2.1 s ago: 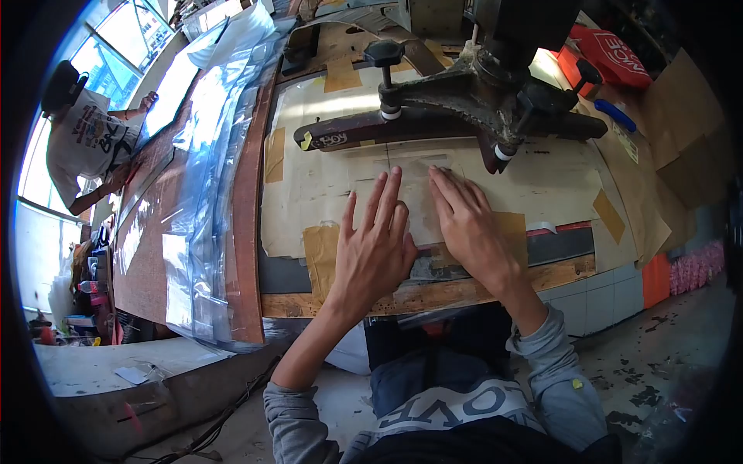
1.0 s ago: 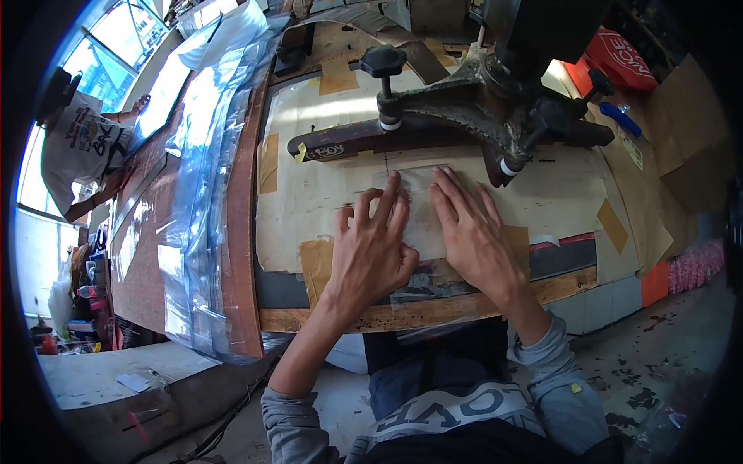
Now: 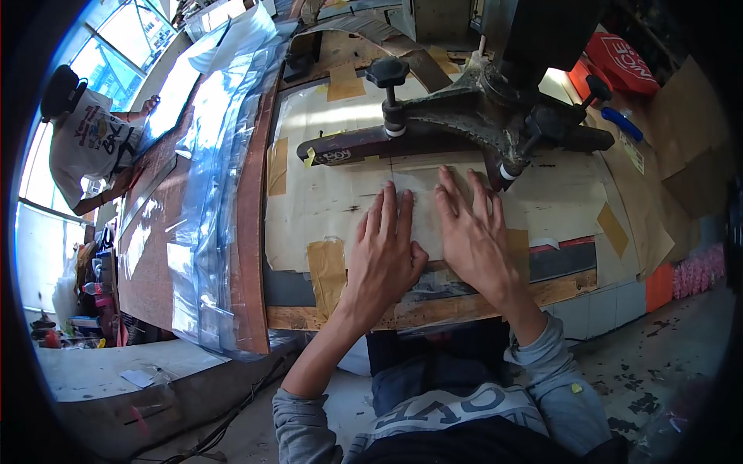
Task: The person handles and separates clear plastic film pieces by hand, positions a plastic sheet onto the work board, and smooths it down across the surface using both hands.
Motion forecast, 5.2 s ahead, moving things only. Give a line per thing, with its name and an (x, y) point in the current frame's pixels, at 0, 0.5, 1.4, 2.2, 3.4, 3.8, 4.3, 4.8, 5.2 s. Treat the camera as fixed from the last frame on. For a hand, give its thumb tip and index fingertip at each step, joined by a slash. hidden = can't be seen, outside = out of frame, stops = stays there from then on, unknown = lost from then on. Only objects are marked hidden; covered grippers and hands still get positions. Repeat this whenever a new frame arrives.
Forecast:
left hand: (413, 243)/(405, 194) (406, 224)/(403, 178) (401, 226)/(395, 181) (402, 209)/(394, 172) (405, 203)/(396, 172) (405, 203)/(397, 169) (407, 202)/(394, 169) stops
right hand: (447, 219)/(443, 190) (444, 204)/(441, 176) (442, 208)/(442, 174) (439, 198)/(439, 172) (437, 193)/(439, 168) (432, 202)/(439, 171) (428, 201)/(439, 169) (427, 202)/(439, 169) (438, 215)/(435, 202)

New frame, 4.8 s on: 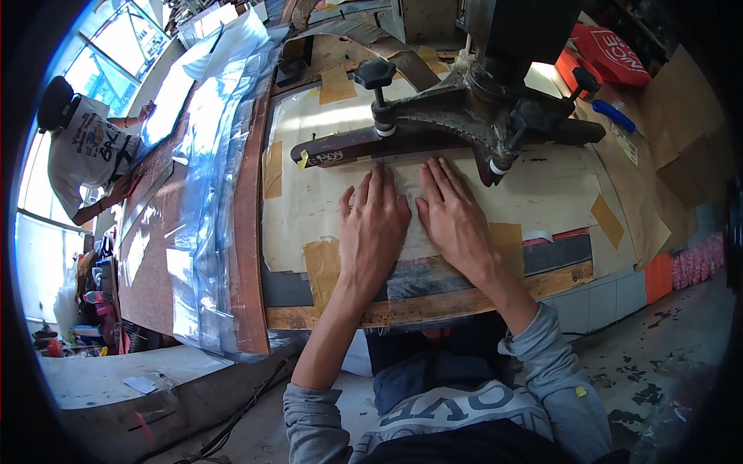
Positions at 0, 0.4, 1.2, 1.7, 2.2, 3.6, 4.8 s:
long clear plastic film sleeve: (418, 247) (419, 251) (437, 288) (428, 277) stops
left hand: (397, 198)/(388, 170) (399, 200)/(384, 172) (420, 321)/(417, 305) (418, 321)/(410, 296) (432, 314)/(414, 304) stops
right hand: (420, 200)/(430, 166) (431, 212)/(427, 200) (451, 361)/(451, 343) (443, 321)/(446, 305) (440, 315)/(445, 305) (436, 319)/(444, 309) (434, 319)/(445, 310)

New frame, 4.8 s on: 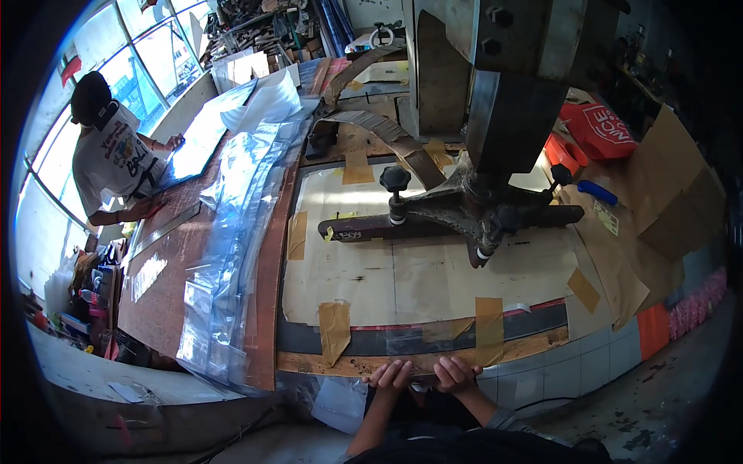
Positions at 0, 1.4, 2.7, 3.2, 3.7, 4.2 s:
long clear plastic film sleeve: (420, 336) (420, 337) (421, 422) (421, 394) (432, 387) (434, 402)
left hand: (423, 375)/(411, 365) (412, 364)/(408, 358) (365, 426)/(377, 394) (403, 384)/(408, 372) (409, 388)/(416, 378) (397, 359)/(397, 359)
right hand: (424, 375)/(434, 367) (429, 374)/(435, 363) outside outside (464, 361)/(451, 340) (474, 405)/(467, 382)

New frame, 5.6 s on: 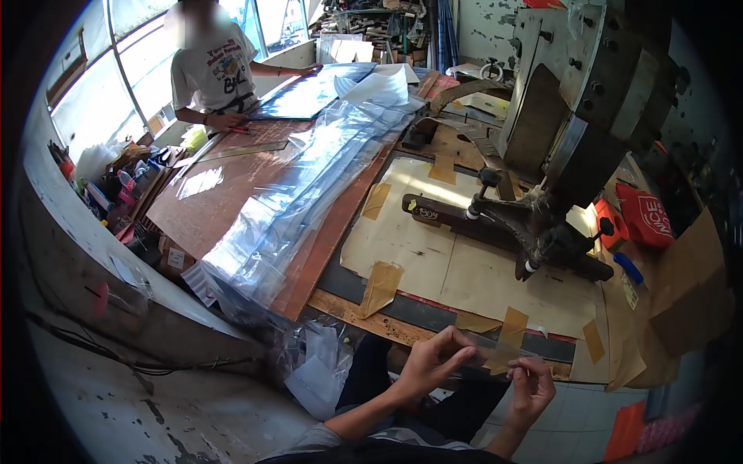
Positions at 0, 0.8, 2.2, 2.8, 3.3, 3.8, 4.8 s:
long clear plastic film sleeve: (485, 362) (491, 361) (509, 339) (511, 344) (504, 355) (504, 368) (508, 352)
left hand: (470, 350)/(468, 348) (463, 348)/(464, 336) (475, 330)/(469, 297) (477, 333)/(476, 308) (474, 340)/(464, 330) (484, 347)/(476, 332) (501, 351)/(496, 327)
right hand: (516, 370)/(521, 362) (525, 363)/(542, 347) (551, 351)/(554, 344) (550, 360)/(553, 354) (533, 374)/(540, 360) (493, 403)/(501, 361) (518, 358)/(523, 350)

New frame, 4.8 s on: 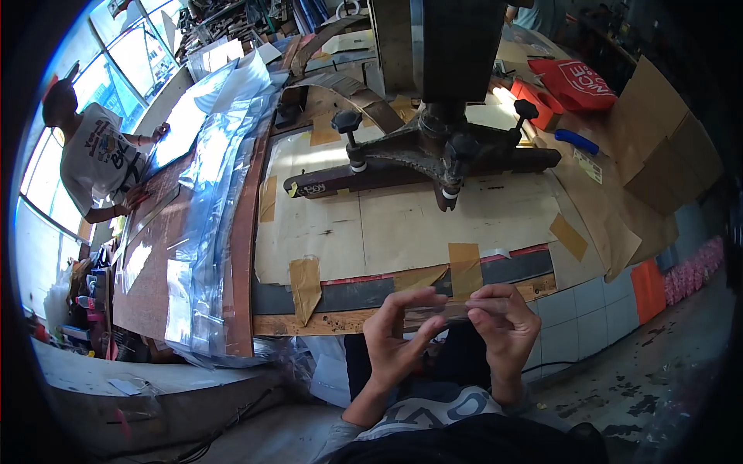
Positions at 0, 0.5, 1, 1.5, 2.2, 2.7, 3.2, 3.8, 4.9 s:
long clear plastic film sleeve: (453, 313) (443, 308) (434, 296) (422, 197) (436, 197) (447, 271) (504, 347) (440, 376) (444, 377)
left hand: (442, 316)/(425, 290) (417, 301)/(406, 284) (404, 285)/(394, 262) (362, 196)/(380, 195) (406, 172)/(415, 166) (402, 262)/(428, 253) (404, 383)/(404, 380) (334, 399)/(329, 398) (364, 420)/(360, 419)
right hand: (468, 315)/(471, 303) (481, 293)/(503, 291) (471, 298)/(468, 278) (492, 176)/(467, 172) (498, 162)/(458, 158) (510, 236)/(462, 246) (655, 309)/(642, 297) (637, 302)/(622, 298) (588, 275)/(569, 278)

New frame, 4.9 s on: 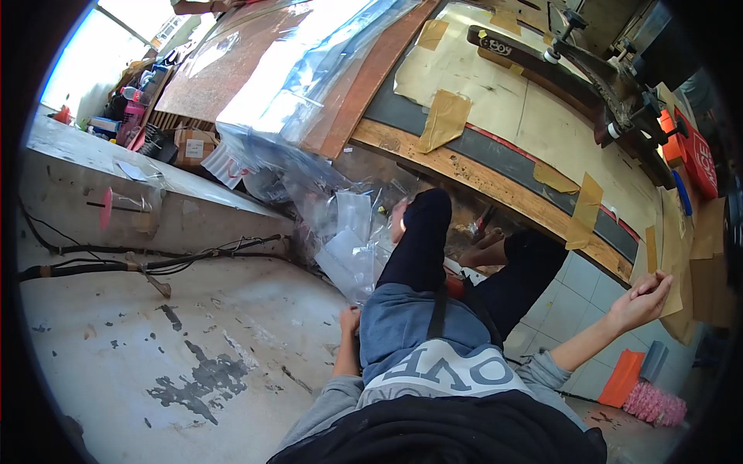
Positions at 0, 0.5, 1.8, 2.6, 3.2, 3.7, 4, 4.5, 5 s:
long clear plastic film sleeve: (488, 304) (487, 304) (482, 307) (550, 196) (571, 197) (537, 203) (472, 201) (431, 219) (435, 204)
left hand: (359, 310)/(355, 308) (366, 330)/(364, 328) (375, 310)/(375, 308) (417, 135)/(416, 125) (423, 149)/(410, 130) (327, 191)/(330, 182) (300, 179)/(315, 168) (270, 227)/(240, 239) (313, 193)/(326, 142)
right hand: (672, 278)/(659, 271) (672, 281)/(659, 274) (660, 272)/(647, 268) (644, 256)/(633, 259) (646, 248)/(647, 251) stops

